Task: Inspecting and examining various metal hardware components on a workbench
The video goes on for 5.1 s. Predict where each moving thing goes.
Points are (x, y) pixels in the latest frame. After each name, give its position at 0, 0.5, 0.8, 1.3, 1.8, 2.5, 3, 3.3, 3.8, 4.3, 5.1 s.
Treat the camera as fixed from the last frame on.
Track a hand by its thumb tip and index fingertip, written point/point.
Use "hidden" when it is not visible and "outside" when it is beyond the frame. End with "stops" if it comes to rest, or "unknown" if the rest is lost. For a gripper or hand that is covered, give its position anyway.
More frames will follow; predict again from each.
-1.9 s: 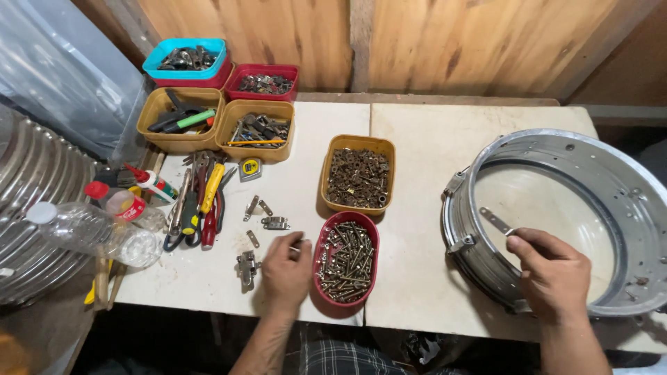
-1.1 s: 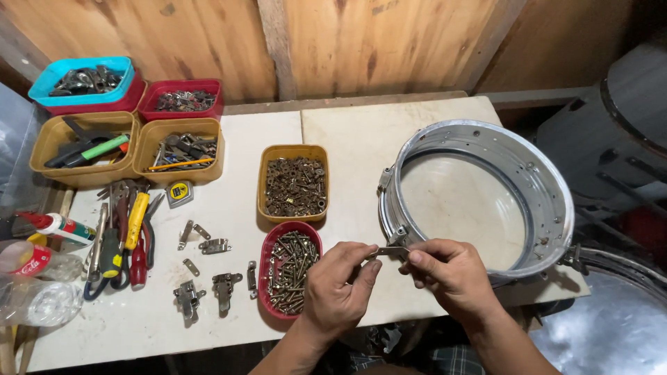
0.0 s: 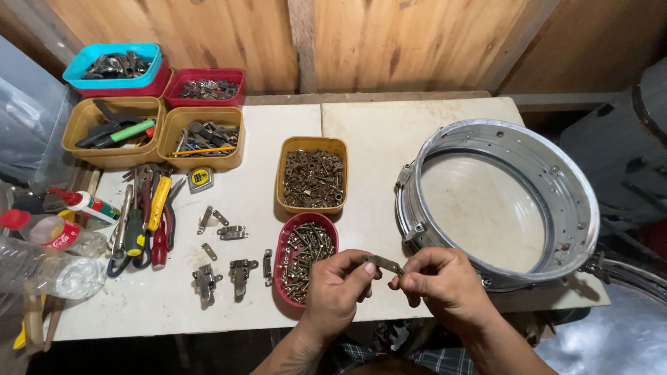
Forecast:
bent metal strap bracket with holes: (386, 265) (385, 269) (374, 288) (380, 284) (383, 283) (384, 276) (368, 277) (361, 280) (360, 285) (358, 284) (358, 290)
left hand: (372, 265)/(380, 265) (369, 268)/(374, 262) (361, 294)/(365, 282) (318, 290)/(319, 273) (360, 267)/(321, 239) (299, 252)/(308, 236) (309, 245)/(315, 229) (350, 284)/(350, 277) (358, 288)/(353, 284) (353, 287)/(347, 287) (339, 292)/(347, 283)
right hand: (401, 280)/(407, 280) (401, 288)/(403, 279) (389, 296)/(382, 287) (390, 294)/(387, 287) (393, 293)/(389, 288) (396, 287)/(392, 280) (379, 292)/(381, 273) (366, 293)/(372, 276) (364, 297)/(369, 281) (362, 296)/(367, 282) (355, 298)/(358, 283)

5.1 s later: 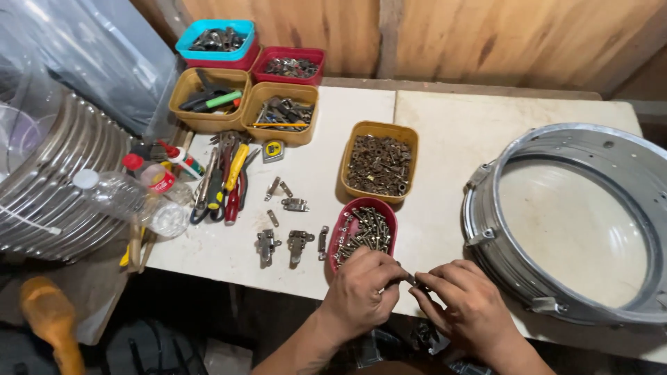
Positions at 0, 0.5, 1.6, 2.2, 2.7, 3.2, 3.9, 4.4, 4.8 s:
bent metal strap bracket with holes: (416, 281) (354, 259) (301, 211) (297, 220) stops
bent metal strap bracket with holes: (296, 208) (296, 208) (296, 208) (296, 208) (284, 229) (287, 251) (297, 287) (295, 292) (291, 293)
small metal screw: (380, 291) hidden (231, 273) (232, 272) (259, 233) (275, 251) (295, 294) (289, 296) (286, 299)
left hand: (396, 279)/(406, 272) (330, 271)/(329, 266) (233, 272)/(234, 273) (233, 273)/(233, 274) (259, 238)/(259, 233) (276, 255)/(274, 253) (288, 296)/(290, 288) (289, 300)/(285, 299) (285, 304)/(284, 300)
right hand: (411, 289)/(417, 275) (360, 267)/(359, 252) (310, 208)/(318, 211) (297, 214)/(303, 211) (290, 234)/(294, 237) (292, 259)/(295, 252) (304, 298)/(308, 295) (301, 303)/(304, 298) (297, 308)/(299, 298)

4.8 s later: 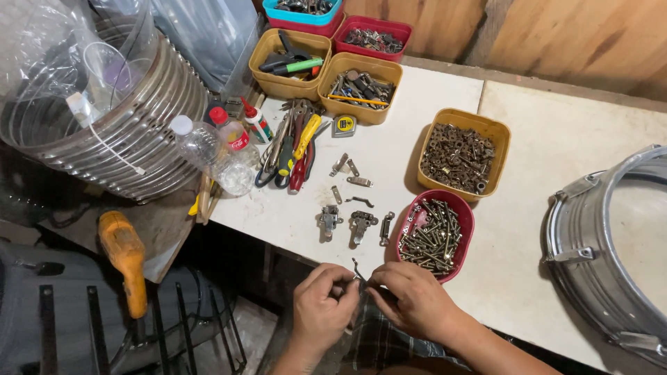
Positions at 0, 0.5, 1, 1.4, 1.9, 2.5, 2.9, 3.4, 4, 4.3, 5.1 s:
right hand: (367, 289)/(370, 280) (370, 294)/(372, 284) (374, 295)/(372, 284) (372, 293)/(373, 285) (373, 295)/(374, 283) (374, 292)/(375, 282) (374, 293)/(373, 282) (373, 294)/(372, 283) (370, 296)/(373, 291) stops

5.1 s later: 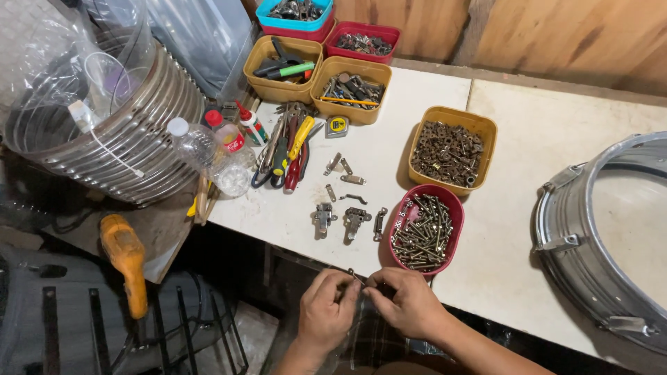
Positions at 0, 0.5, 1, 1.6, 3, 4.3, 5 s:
bent metal strap bracket with holes: (353, 197) (353, 197) (353, 197) (353, 197) (353, 197) hidden (399, 239)
bent metal strap bracket with holes: (357, 278) (359, 288) (363, 280) (357, 286) (351, 189) stops
small metal screw: hidden hidden hidden hidden hidden (318, 277) (370, 266)
left hand: (356, 283)/(354, 282) (352, 286)/(344, 293) (357, 288)/(358, 280) (349, 276)/(341, 292) (316, 272)/(317, 268) (319, 277)/(321, 274) (366, 270)/(369, 264)
right hand: (366, 290)/(367, 288) (365, 295)/(369, 296) (369, 287)/(373, 294) (362, 291)/(366, 297) (365, 188)/(360, 187) (364, 188)/(374, 193) (412, 252)/(409, 229)

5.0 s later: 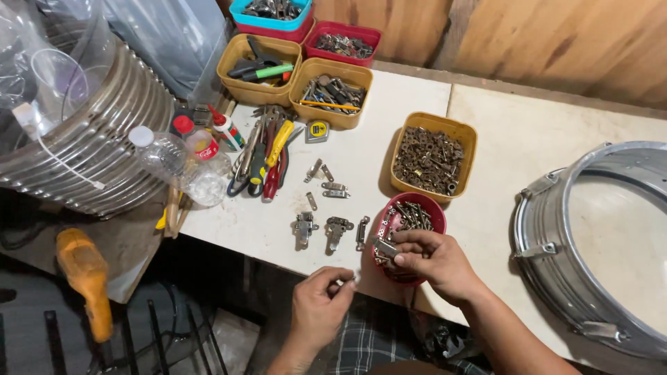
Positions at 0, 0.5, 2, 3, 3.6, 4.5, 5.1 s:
bent metal strap bracket with holes: (385, 247) (380, 269) (363, 276) (359, 281) (360, 282) (359, 285) (361, 277)
small metal screw: (355, 277) (371, 272) (355, 275) hidden hidden hidden hidden
left hand: (352, 282)/(355, 276) (372, 276)/(369, 273) (357, 280)/(356, 279) (358, 286)/(355, 284) (357, 286)/(354, 285) (350, 287)/(346, 286) (362, 289)/(361, 286)
right hand: (398, 261)/(394, 237) (391, 279)/(389, 260) (374, 293)/(373, 283) (379, 306)/(372, 296) (371, 297)/(372, 292) (369, 294)/(377, 283) (375, 287)/(377, 280)

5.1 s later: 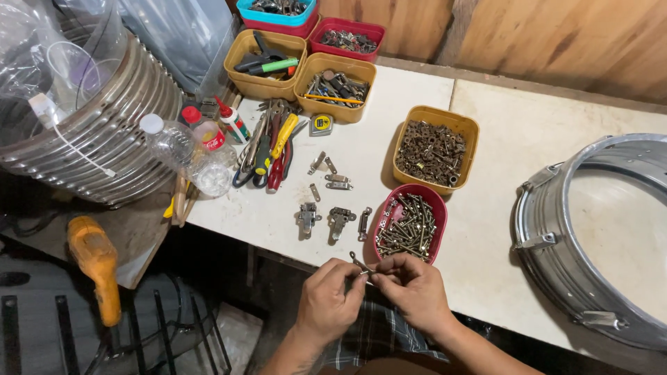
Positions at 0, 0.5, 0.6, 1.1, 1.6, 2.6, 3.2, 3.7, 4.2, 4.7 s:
left hand: (362, 276)/(361, 273) (364, 281)/(362, 279) (364, 282)/(362, 278) (368, 285)/(367, 278) (365, 285)/(363, 281) (364, 284)/(365, 282) (364, 286)/(364, 284) (363, 285)/(367, 303) (362, 288)/(366, 289) (359, 284)/(352, 292)
right hand: (375, 277)/(378, 270) (377, 281)/(372, 273) (374, 281)/(372, 275) (375, 279)/(380, 277) (375, 281)/(381, 280) (378, 283)/(378, 280) (375, 289)/(375, 281) (375, 292)/(378, 288) (373, 290)/(375, 281) (368, 288)/(375, 286)

